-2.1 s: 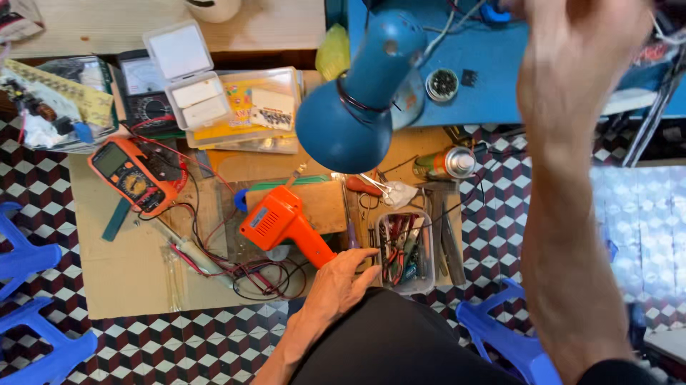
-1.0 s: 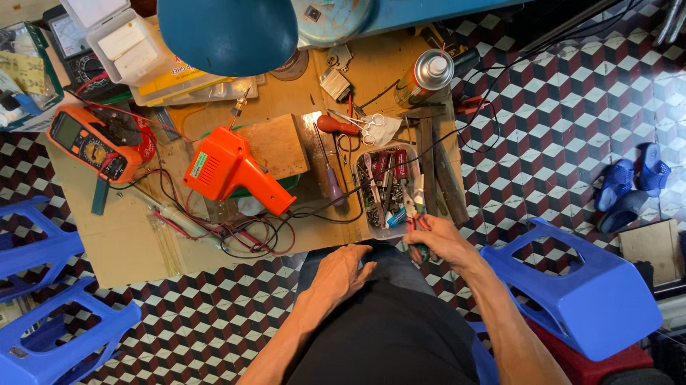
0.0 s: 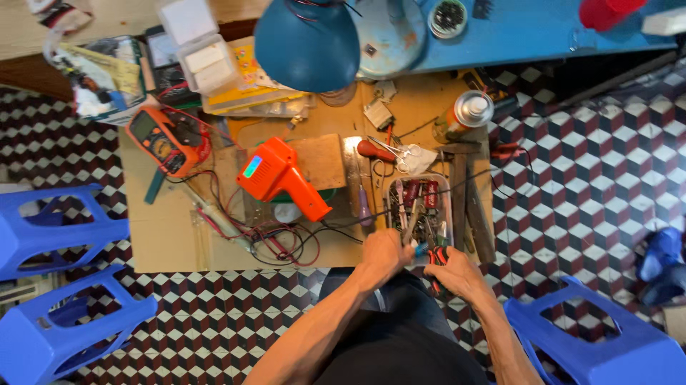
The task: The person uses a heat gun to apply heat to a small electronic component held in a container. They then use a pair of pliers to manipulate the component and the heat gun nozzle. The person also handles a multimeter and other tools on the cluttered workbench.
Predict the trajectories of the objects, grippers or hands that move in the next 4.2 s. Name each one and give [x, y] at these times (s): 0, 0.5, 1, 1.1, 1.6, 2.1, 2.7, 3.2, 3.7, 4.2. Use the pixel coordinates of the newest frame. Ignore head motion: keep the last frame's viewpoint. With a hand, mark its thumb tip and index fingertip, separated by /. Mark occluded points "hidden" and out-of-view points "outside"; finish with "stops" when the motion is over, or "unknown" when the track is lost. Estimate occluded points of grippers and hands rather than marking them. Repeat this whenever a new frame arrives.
orange soldering gun: [279, 178] [279, 178] [280, 178] [282, 178] [297, 251] [304, 261] [316, 263] [318, 263] [318, 266] [315, 260]
thin metal file: [412, 224] [345, 240] [274, 199] [274, 202] [306, 264] [333, 202] [304, 187] [298, 186] [303, 200] [294, 188]
bunch of red- and green-handled pliers: [435, 253] [400, 229] stops
left hand: [412, 251]/[398, 249] [345, 275]/[338, 267] [248, 195]/[226, 151] [246, 194]/[232, 153] [248, 228]/[266, 219] [278, 239]/[282, 230] [304, 245]/[292, 229] [303, 244]/[297, 228] [304, 245]/[300, 230] [306, 244]/[293, 224]
right hand: [427, 268]/[443, 265] [354, 242]/[347, 247] [259, 220]/[289, 206] [258, 218]/[282, 215] [301, 275]/[309, 273] [337, 213]/[343, 197] [325, 212]/[322, 195] [328, 216]/[317, 195] stops

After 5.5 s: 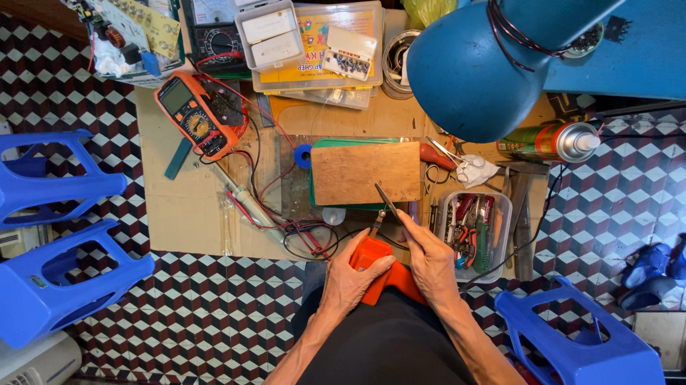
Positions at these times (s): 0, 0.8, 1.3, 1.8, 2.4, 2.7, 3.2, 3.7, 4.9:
orange soldering gun: [382, 268] [384, 268] [382, 272] [377, 279] [375, 279] [376, 280] [371, 278] [359, 276] [357, 275]
thin metal file: [390, 204] [384, 189] [389, 203] [386, 204] [388, 204] [382, 200] [380, 186] [404, 189] [387, 207]
left hand: [392, 260]/[370, 230] [392, 260]/[370, 229] [380, 255]/[376, 237] [371, 253]/[378, 246] [365, 251]/[377, 249] [364, 249]/[379, 243] [351, 241]/[385, 244] [341, 237]/[386, 251] [339, 235]/[385, 248]
right hand: [404, 224]/[399, 201] [407, 231]/[399, 206] [406, 227]/[397, 204] [403, 228]/[396, 203] [407, 232]/[400, 206] [401, 228]/[393, 201] [402, 219]/[394, 197] [420, 218]/[415, 197] [403, 226]/[396, 201]

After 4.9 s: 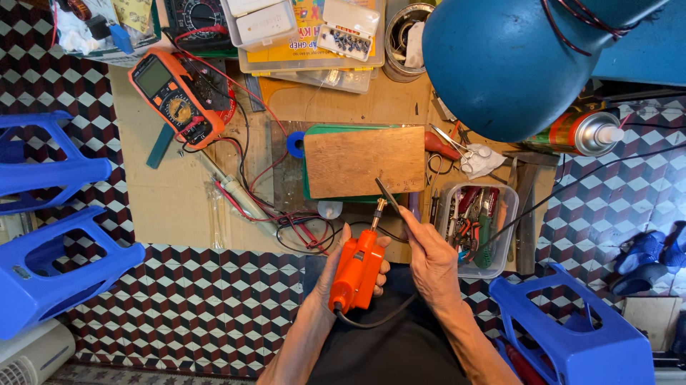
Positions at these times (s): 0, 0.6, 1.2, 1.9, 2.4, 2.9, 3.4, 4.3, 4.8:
orange soldering gun: [358, 269] [362, 273] [367, 276] [374, 276] [375, 278] [378, 274] [385, 269] stops
thin metal file: [391, 200] [390, 195] [388, 192] [391, 200] [388, 188] [389, 183] [399, 197] [383, 180] [398, 198]
left hand: [339, 228]/[387, 241] [341, 227]/[387, 242] [345, 228]/[380, 237] [351, 232]/[377, 244] [352, 235]/[379, 246] [353, 235]/[380, 246] [373, 247]/[369, 230] [379, 248]/[371, 230] [380, 247]/[370, 230]

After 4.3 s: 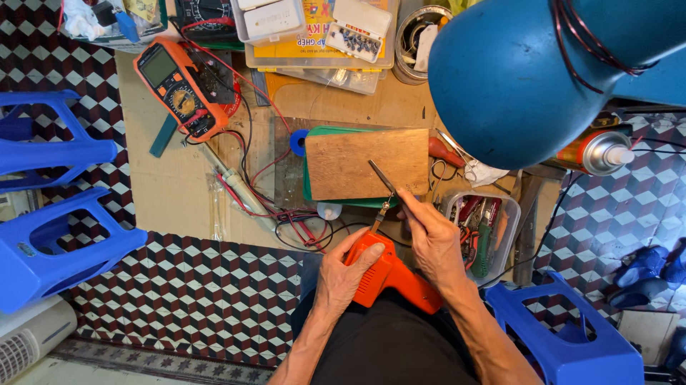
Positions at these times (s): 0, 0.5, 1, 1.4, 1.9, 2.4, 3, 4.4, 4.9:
orange soldering gun: [384, 271] [384, 270] [393, 276] [397, 293] [373, 267] [374, 255] [377, 258] [375, 238] [374, 237]
thin metal file: [386, 182] [400, 201] [435, 238] [443, 231] [438, 215] [406, 208] [415, 186] [417, 204] [402, 180]
left hand: [378, 250]/[370, 231] [378, 249]/[369, 231] [398, 259]/[382, 244] [395, 292]/[414, 270] [399, 273]/[369, 235] [396, 268]/[372, 221] [402, 267]/[370, 224] [406, 251]/[371, 213] [406, 251]/[370, 213]
right hand: [413, 225]/[405, 200] [415, 222]/[408, 196] [442, 265]/[447, 257] [443, 257]/[443, 250] [444, 224]/[439, 217] [416, 229]/[416, 206] [427, 217]/[427, 195] [438, 222]/[427, 200] [436, 216]/[422, 194]

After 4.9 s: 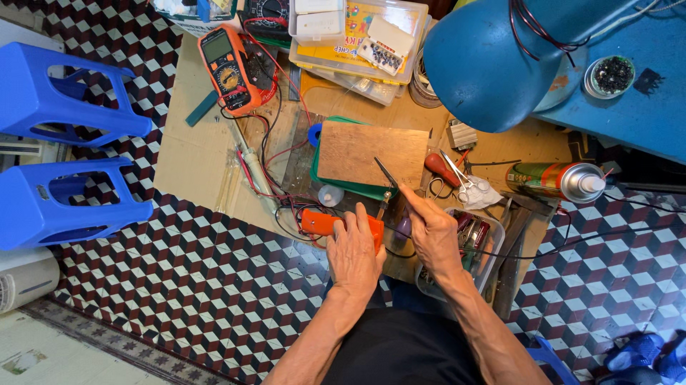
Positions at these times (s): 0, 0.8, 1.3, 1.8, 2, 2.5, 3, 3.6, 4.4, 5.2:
orange soldering gun: [354, 229] [354, 230] [353, 228] [353, 227] [351, 227] [363, 234] [369, 236] [374, 235] [381, 244] [381, 241]
thin metal file: [390, 178] [396, 198] [389, 180] [400, 188] [397, 179] [397, 197] [390, 179] [393, 172] [384, 182] [389, 185]
left hand: [381, 252]/[355, 204] [381, 251]/[358, 205] [377, 249]/[357, 205] [377, 247]/[357, 203] [376, 249]/[357, 204] [390, 256]/[364, 209] [393, 257]/[368, 211] [397, 255]/[370, 207] [399, 259]/[378, 210] [400, 256]/[378, 210]

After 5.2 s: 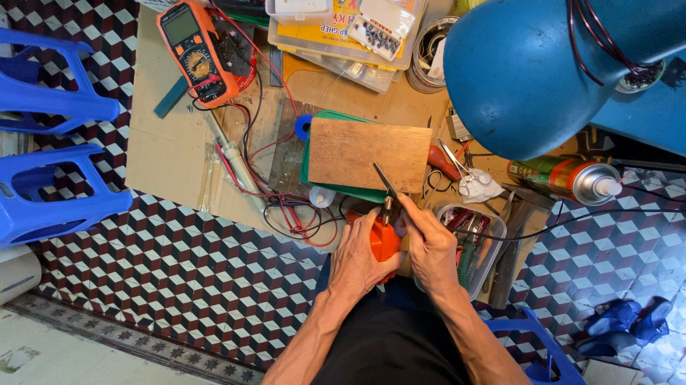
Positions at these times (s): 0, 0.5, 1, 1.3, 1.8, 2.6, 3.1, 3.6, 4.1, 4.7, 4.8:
orange soldering gun: [381, 242] [378, 240] [382, 246] [391, 248] [371, 232] [326, 205] [346, 203] [347, 214] [342, 228] [338, 236] [337, 238]
thin metal file: [388, 184] [384, 178] [420, 199] [428, 243] [409, 255] [404, 192] [412, 162] [409, 167] [406, 174] [410, 187] [412, 189]
left hand: [401, 257]/[376, 208] [400, 255]/[372, 208] [406, 261]/[374, 212] [416, 261]/[382, 216] [392, 272]/[371, 201] [340, 231]/[329, 179] [342, 210]/[343, 163] [349, 238]/[337, 179] [348, 264]/[332, 208] [335, 275]/[326, 225] [330, 275]/[320, 233]
right hand: [403, 218]/[399, 193] [404, 220]/[399, 192] [430, 234]/[432, 214] [424, 257]/[418, 256] [379, 255]/[389, 238] [391, 211]/[365, 191] [404, 190]/[385, 182] [395, 193]/[361, 170] [390, 203]/[360, 178] [389, 217]/[359, 185] [387, 218]/[363, 188]

